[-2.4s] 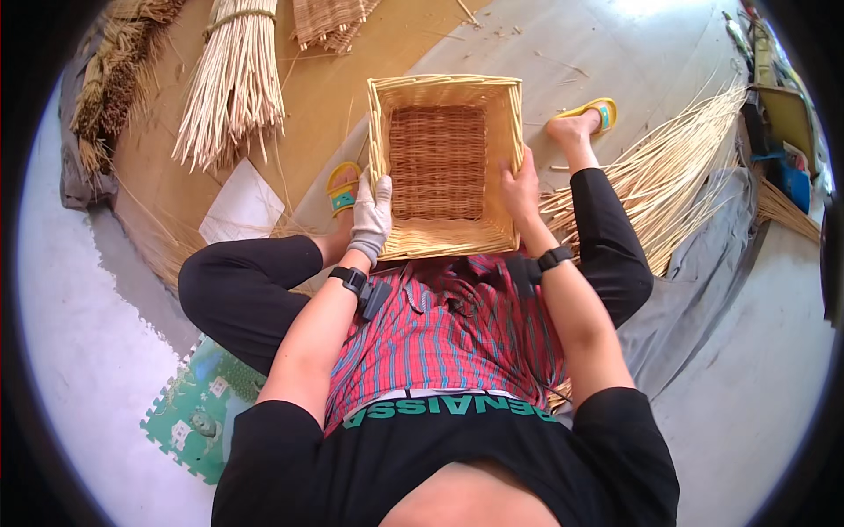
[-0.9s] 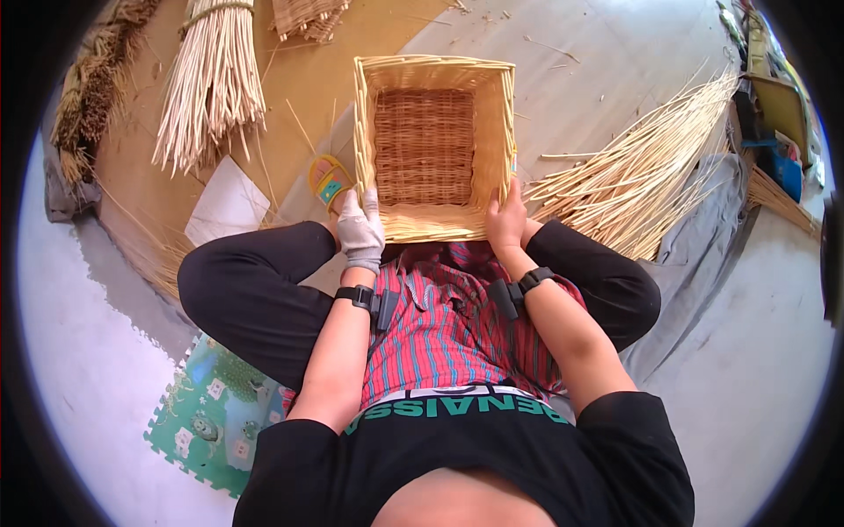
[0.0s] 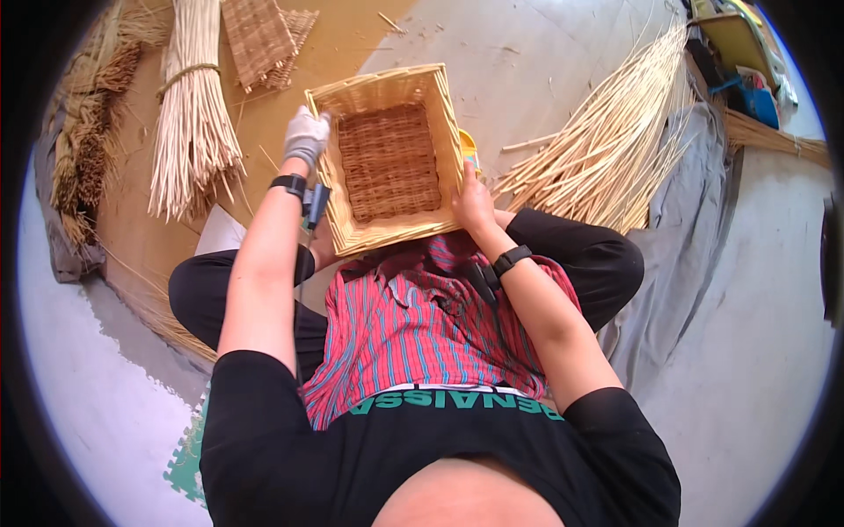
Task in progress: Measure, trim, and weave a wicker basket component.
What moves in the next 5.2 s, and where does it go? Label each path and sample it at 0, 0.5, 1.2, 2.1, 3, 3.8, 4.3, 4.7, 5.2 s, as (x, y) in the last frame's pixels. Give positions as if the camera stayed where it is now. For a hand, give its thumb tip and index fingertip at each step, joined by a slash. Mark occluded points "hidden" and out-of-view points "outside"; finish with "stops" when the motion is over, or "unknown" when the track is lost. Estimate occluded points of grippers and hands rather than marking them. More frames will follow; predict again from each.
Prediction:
rectangular wicker basket: (386, 159) (388, 150) (383, 145) (387, 134) stops
left hand: (331, 110)/(311, 113) (389, 111)/(350, 80) (451, 121)/(433, 103) (347, 217)/(346, 201) (335, 213)/(331, 200) unknown
right hand: (456, 191)/(468, 159) (444, 180)/(468, 148) (432, 192)/(445, 154) (503, 301)/(503, 297) (423, 335)/(421, 328) (470, 319)/(468, 312) (451, 254)/(441, 244) (392, 228)/(384, 212) (445, 257)/(439, 243)

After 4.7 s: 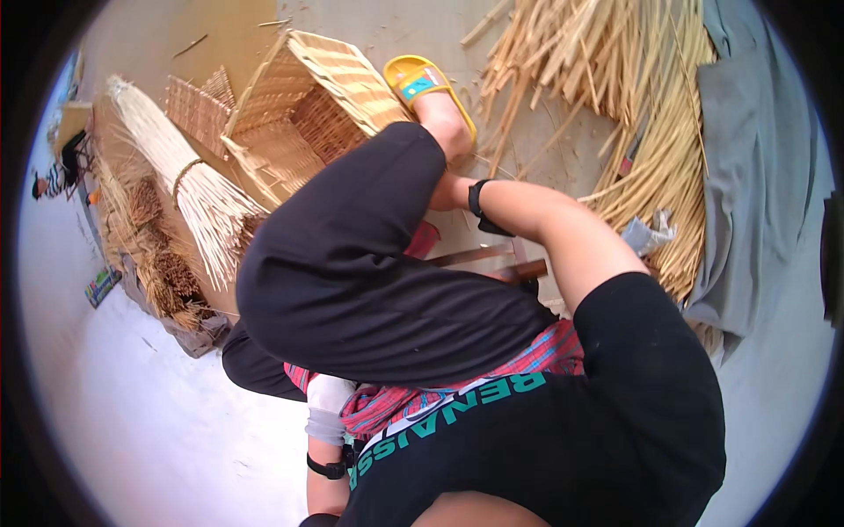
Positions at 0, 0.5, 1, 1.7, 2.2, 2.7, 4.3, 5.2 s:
rectangular wicker basket: (310, 119) (310, 119) (310, 119) (310, 119) (310, 119) (310, 119) (332, 120) (325, 120)
blue tape measure: hidden hidden (669, 207) (419, 105) (455, 109) (409, 87) (440, 149) (461, 187)
left hand: (374, 392)/(362, 372) (364, 307)/(360, 281) (399, 237)/(407, 223) (277, 226)/(280, 232) (311, 217)/(315, 220) (299, 221)/(318, 219) (319, 202)/(328, 199) (316, 204)/(327, 199)
right hand: (390, 200)/(370, 192) (474, 192)/(462, 179) (627, 218)/(588, 76) (394, 127)/(428, 93) (423, 139)/(455, 110) (385, 106)/(397, 90) (404, 150)/(402, 136) (414, 180)/(434, 193)

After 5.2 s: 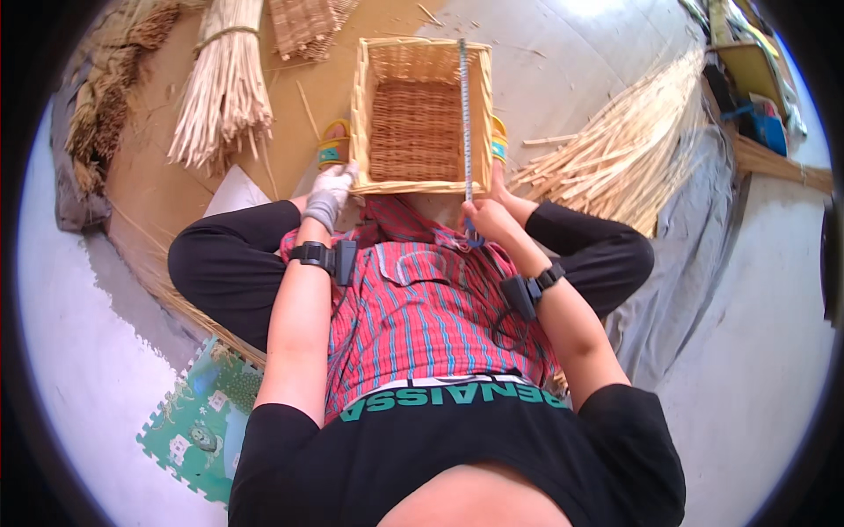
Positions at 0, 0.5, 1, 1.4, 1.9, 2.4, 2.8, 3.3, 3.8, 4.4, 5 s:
rectangular wicker basket: (422, 116) (442, 116) (432, 117) (431, 111) (437, 179) (448, 274) (450, 267) (448, 236) (457, 212) (439, 119) (424, 103)
blue tape measure: (472, 232) (400, 236) (383, 240) (486, 169) (581, 187) stops
left hand: (354, 163)/(358, 168) (379, 163)/(376, 167) (346, 160)/(357, 177) (378, 155)/(364, 149) (292, 162)/(336, 102) (120, 135)/(270, 177) (208, 75)/(296, 179) (188, 90)/(316, 104) (261, 130)/(311, 68) (333, 115)/(321, 45) (331, 107)/(321, 74)
right hand: (461, 203)/(461, 223) (383, 206)/(383, 229) (370, 211)/(379, 224) (481, 144)/(472, 149) (663, 173)/(646, 149) (694, 207)/(626, 226) (679, 202)/(627, 217) (683, 220)/(638, 219) (675, 197)/(656, 154) (532, 140)/(531, 119) (496, 105)/(500, 107)

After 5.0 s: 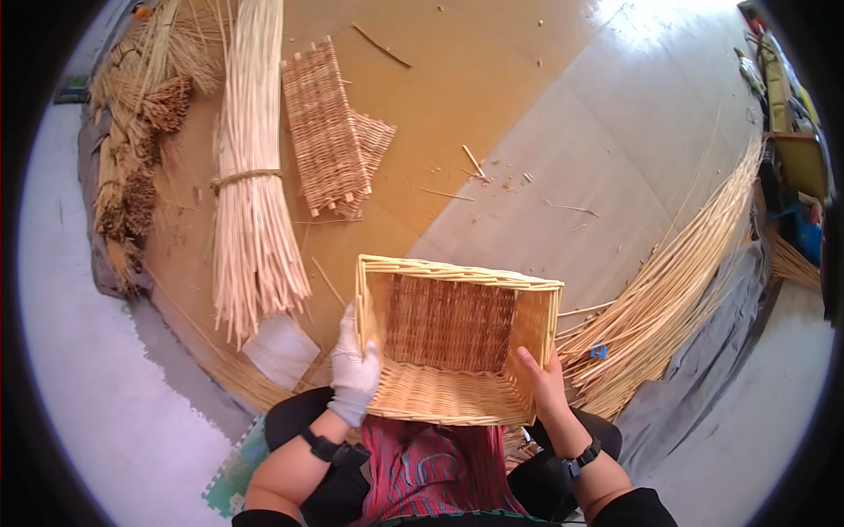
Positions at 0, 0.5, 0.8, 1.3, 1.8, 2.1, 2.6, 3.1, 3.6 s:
rectangular wicker basket: (455, 340) (460, 381) (539, 435) (772, 264) hidden hidden hidden hidden hidden
left hand: (366, 342)/(351, 303) (336, 428)/(300, 378) (367, 490)/(338, 422) (762, 295)/(772, 126) unknown
right hand: (523, 350)/(530, 334) (555, 408)/(565, 377) (661, 510)/(692, 469) (788, 389)/(797, 352) unknown

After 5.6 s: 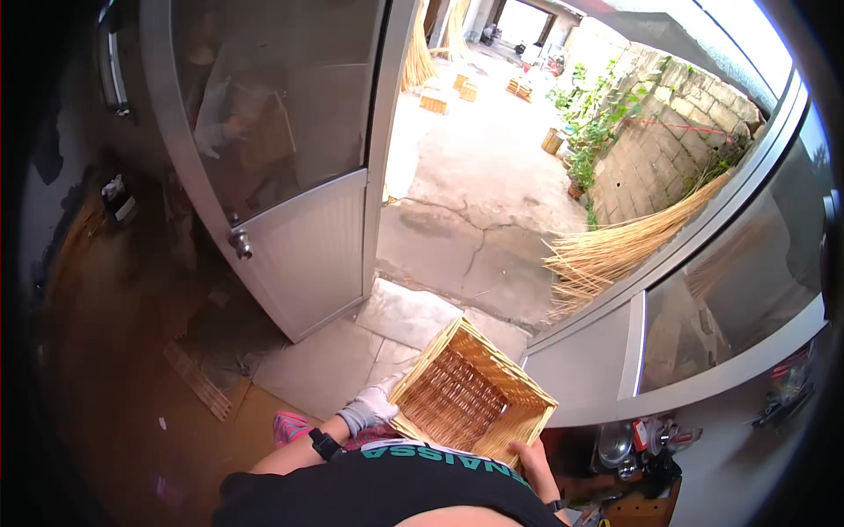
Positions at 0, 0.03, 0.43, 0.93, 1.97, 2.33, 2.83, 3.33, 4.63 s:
rectangular wicker basket: (468, 395) (475, 384) (516, 309) (507, 212) (501, 127) (506, 107) (513, 97) (508, 82) (478, 84)
left hand: (395, 409)/(405, 375) (402, 401)/(412, 369) (453, 309)/(465, 287) (463, 221)/(463, 206) (479, 125)/(472, 120) (490, 108)/(486, 106) (501, 94)/(506, 93) (497, 83)/(494, 84) (476, 85)/(474, 87)
right hand: (513, 442)/(515, 428) (518, 441)/(519, 427) (537, 380)/(541, 372) (535, 265)/(533, 262) (520, 151)/(522, 152) (529, 130)/(532, 131) (530, 122)/(531, 124) (522, 95)/(523, 94) (527, 95)/(526, 96)

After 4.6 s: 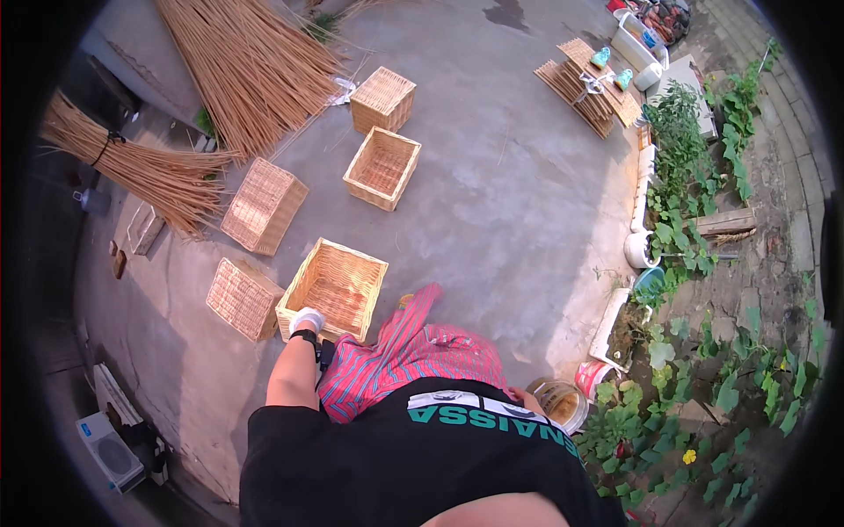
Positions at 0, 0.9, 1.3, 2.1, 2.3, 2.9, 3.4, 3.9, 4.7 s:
rectangular wicker basket: (334, 290) (351, 166) hidden hidden hidden hidden hidden hidden hidden
left hand: (316, 319)/(312, 321) (402, 156)/(401, 158) (428, 73)/(425, 79) (446, 4)/(442, 9) outside outside outside outside outside
right hand: (512, 395)/(510, 386) (581, 217)/(579, 216) (558, 141)/(555, 143) (565, 40)/(564, 41) (567, 34)/(566, 36) (571, 27)/(570, 30) (595, 13)/(594, 16) (602, 6)/(601, 7) (621, 21)/(624, 26)

